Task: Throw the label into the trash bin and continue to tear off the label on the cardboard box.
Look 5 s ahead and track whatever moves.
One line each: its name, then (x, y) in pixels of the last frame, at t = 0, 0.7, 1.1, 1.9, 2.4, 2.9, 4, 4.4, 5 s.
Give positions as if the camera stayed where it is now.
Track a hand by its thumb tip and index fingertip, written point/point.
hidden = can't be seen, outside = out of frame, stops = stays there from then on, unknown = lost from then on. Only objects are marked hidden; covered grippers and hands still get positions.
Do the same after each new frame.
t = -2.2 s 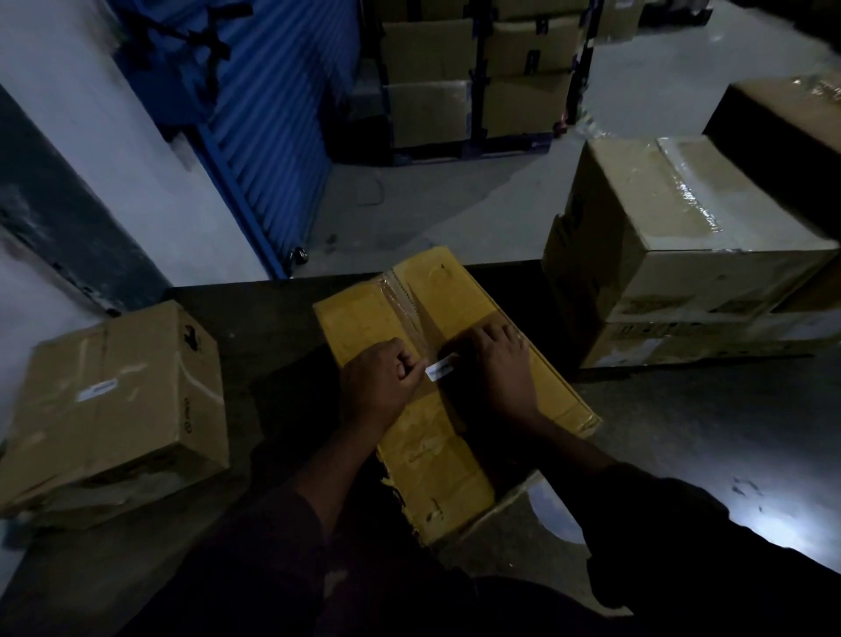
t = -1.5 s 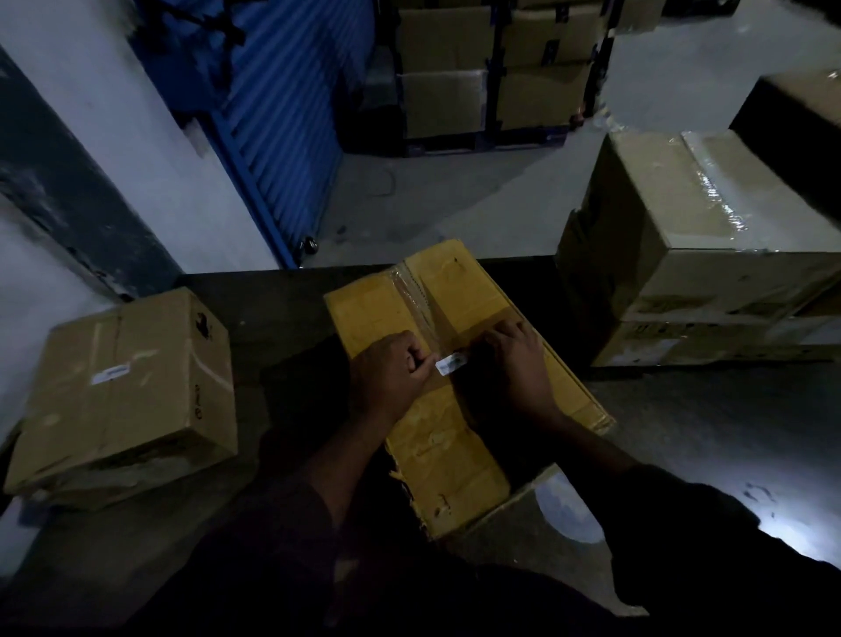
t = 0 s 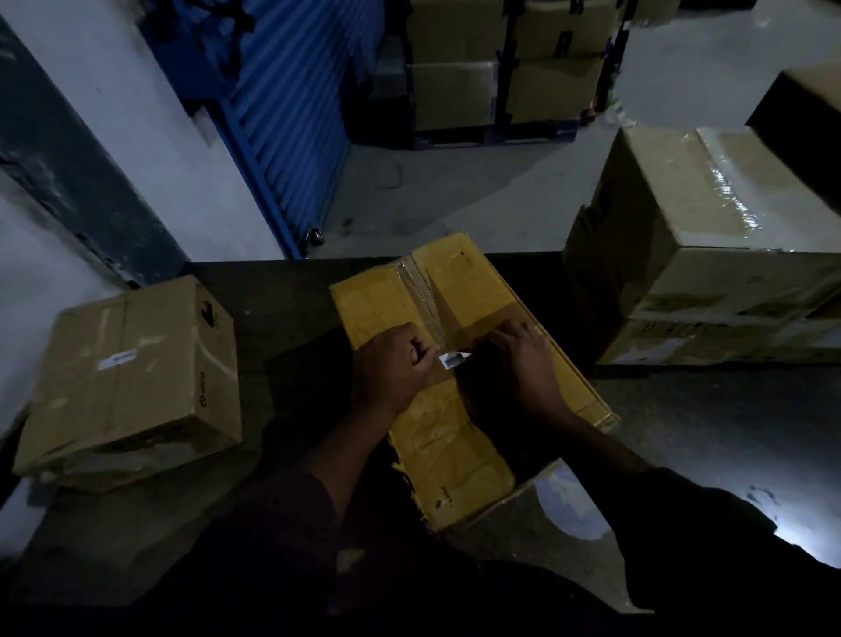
small white barcode label: (455, 359) (455, 359) (454, 360) (466, 359) (533, 355) (781, 513) outside outside hidden
left hand: (434, 348)/(418, 356) (433, 348)/(416, 356) (434, 348)/(417, 356) (434, 347)/(415, 356) (496, 343)/(479, 353) (768, 481)/(736, 474) outside outside outside
right hand: (475, 363)/(480, 350) (462, 360)/(470, 332) (469, 368)/(462, 360) (475, 357)/(487, 364) (548, 364)/(545, 358) (793, 529)/(797, 532) outside outside outside

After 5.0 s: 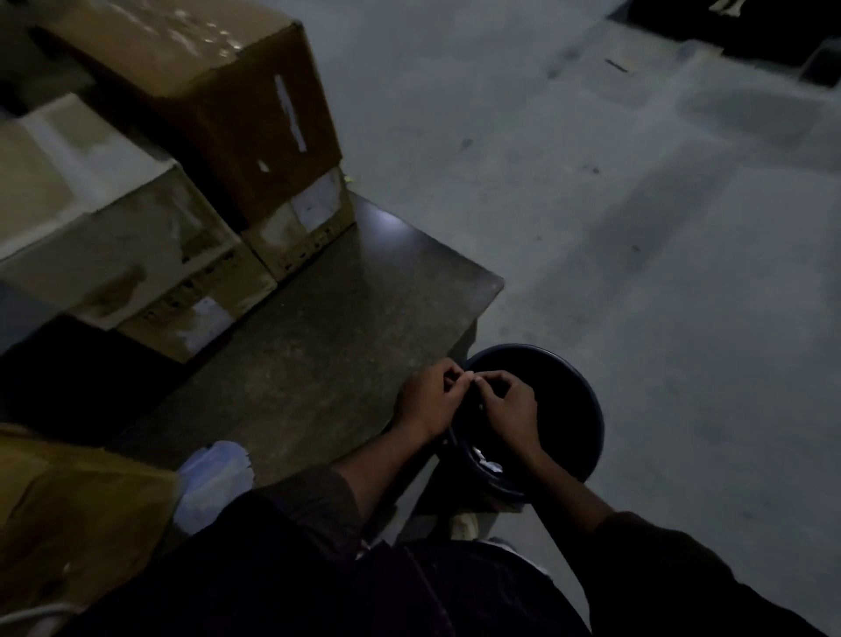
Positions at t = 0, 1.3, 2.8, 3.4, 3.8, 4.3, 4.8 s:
yellow taped cardboard box: (72, 519) (72, 519) (65, 476) outside outside (44, 117) (43, 110)
left hand: (470, 374)/(462, 386) outside outside outside outside outside outside
right hand: (477, 378)/(472, 379) outside outside outside outside outside outside

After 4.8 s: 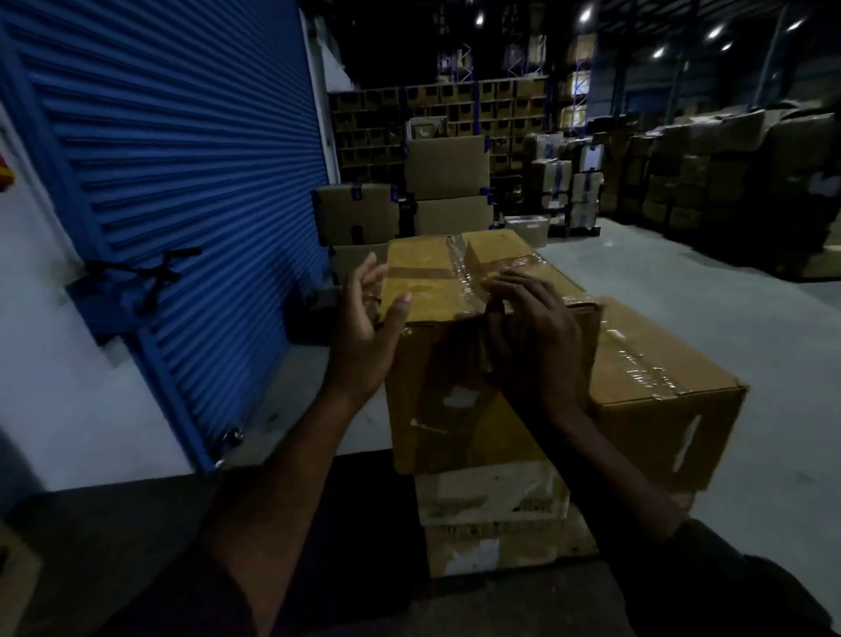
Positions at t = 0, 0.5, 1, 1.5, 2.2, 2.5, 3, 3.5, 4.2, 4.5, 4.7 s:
yellow taped cardboard box: (486, 355) (409, 397) stops
small tan cardboard box: (16, 578) (16, 578) (16, 578) outside outside outside outside outside outside outside outside
left hand: (405, 295)/(378, 259) (232, 480)/(202, 443) outside outside outside outside outside outside outside outside outside/(196, 625)
right hand: (493, 304)/(490, 281) (230, 479)/(226, 458) outside outside outside outside outside outside outside outside outside

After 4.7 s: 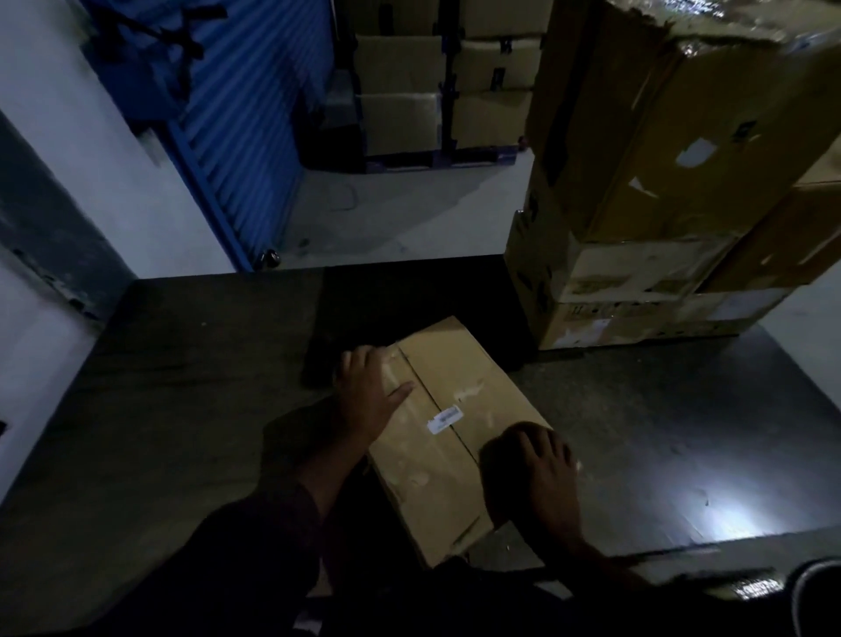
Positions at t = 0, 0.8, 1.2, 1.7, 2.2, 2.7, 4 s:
small tan cardboard box: (449, 431) (457, 430) (458, 430) (458, 430) (461, 429) (438, 427) (422, 435)
small white barcode label: (444, 420) (459, 418) (458, 418) (458, 418) (459, 417) (434, 415) (421, 418)
left hand: (413, 385)/(382, 359) (400, 427)/(367, 426) (429, 411)/(408, 406) (428, 411)/(408, 406) (428, 395)/(402, 386) (392, 378)/(362, 370) (404, 415)/(400, 405)
right hand: (495, 465)/(501, 442) (474, 415)/(474, 406) (468, 428)/(471, 409) (466, 425)/(469, 406) (487, 449)/(488, 432) (497, 449)/(487, 418) (434, 424)/(434, 418)

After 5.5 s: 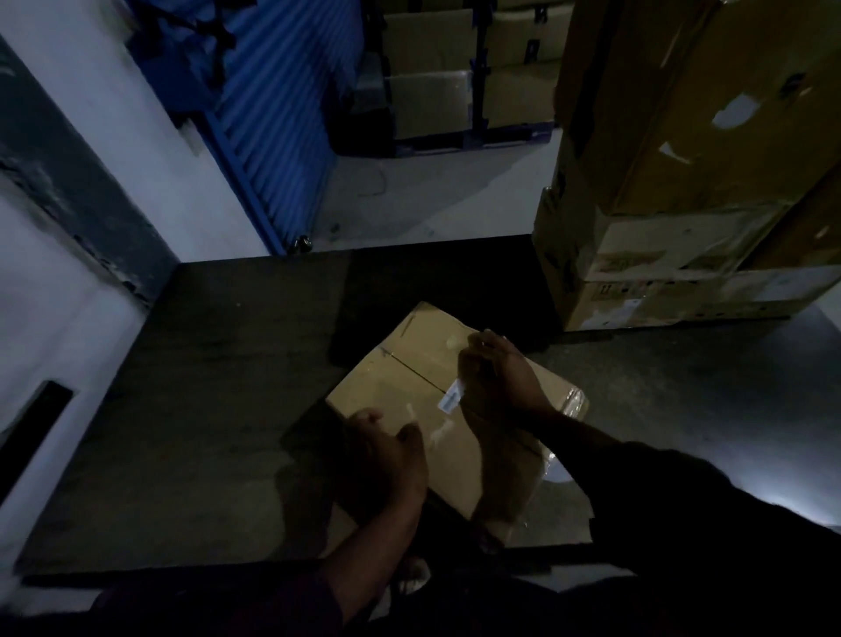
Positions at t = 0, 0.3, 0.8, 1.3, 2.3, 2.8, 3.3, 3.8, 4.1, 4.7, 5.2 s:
left hand: (418, 424)/(382, 414) (425, 400)/(416, 394) (423, 394)/(417, 401) stops
right hand: (471, 376)/(472, 358) (468, 406)/(469, 386) (463, 393)/(465, 378) (461, 400)/(467, 379) (461, 404)/(465, 386) (466, 401)/(471, 384) (467, 402)/(465, 392) (462, 401)/(468, 388) (462, 402)/(459, 392) (459, 407)/(464, 408) (458, 409)/(457, 400)

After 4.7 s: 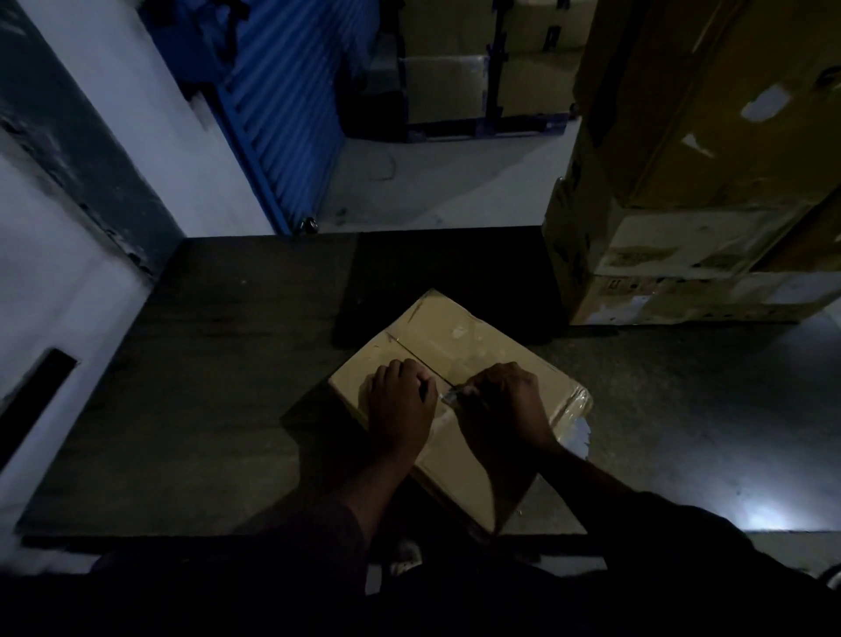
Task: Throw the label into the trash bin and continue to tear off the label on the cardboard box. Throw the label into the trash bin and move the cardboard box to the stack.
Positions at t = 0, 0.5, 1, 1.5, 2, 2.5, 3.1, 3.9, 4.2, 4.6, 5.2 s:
small white barcode label: (453, 394) (454, 394) (459, 403) (469, 398) (567, 411) outside outside hidden hidden hidden hidden
left hand: (427, 380)/(420, 384) (427, 381)/(422, 385) (429, 382)/(422, 385) (428, 382)/(423, 385) (525, 382)/(520, 384) (788, 527)/(779, 525) outside outside outside (687, 430)/(668, 437) (459, 431)/(455, 425)
right hand: (462, 394)/(466, 395) (460, 396)/(459, 386) (465, 405)/(463, 400) (485, 391)/(480, 396) (591, 410)/(580, 405) outside outside outside outside (686, 450)/(671, 445) (464, 427)/(458, 394)

